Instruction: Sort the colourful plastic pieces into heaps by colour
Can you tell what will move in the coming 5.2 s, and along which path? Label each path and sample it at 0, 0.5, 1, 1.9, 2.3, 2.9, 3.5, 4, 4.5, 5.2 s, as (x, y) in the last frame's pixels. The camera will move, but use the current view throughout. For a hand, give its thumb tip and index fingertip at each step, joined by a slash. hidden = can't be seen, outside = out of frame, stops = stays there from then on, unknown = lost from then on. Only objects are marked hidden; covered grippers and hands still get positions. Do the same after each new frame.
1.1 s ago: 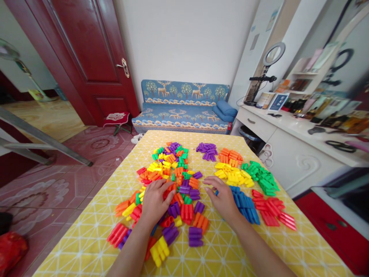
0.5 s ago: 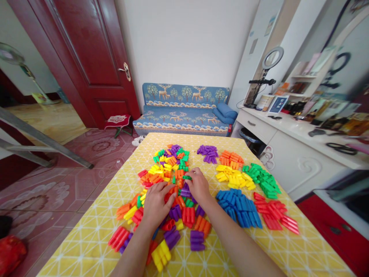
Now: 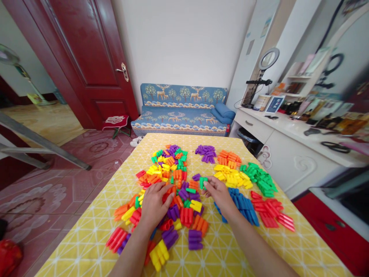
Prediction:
small green plastic piece: (203, 182) (262, 169) (265, 176) hidden hidden hidden hidden hidden hidden hidden
green plastic tube pieces: (191, 191) (191, 191) (191, 191) (190, 192) (188, 200) (181, 195) (183, 188) (248, 157) (252, 160) hidden
right hand: (203, 182)/(202, 183) (266, 168)/(264, 166) (268, 174)/(265, 173) (189, 195)/(187, 192) (188, 200)/(183, 199) (183, 197)/(177, 192) (183, 189)/(179, 183) (251, 155)/(252, 155) (252, 161)/(251, 156) (237, 155)/(235, 152)

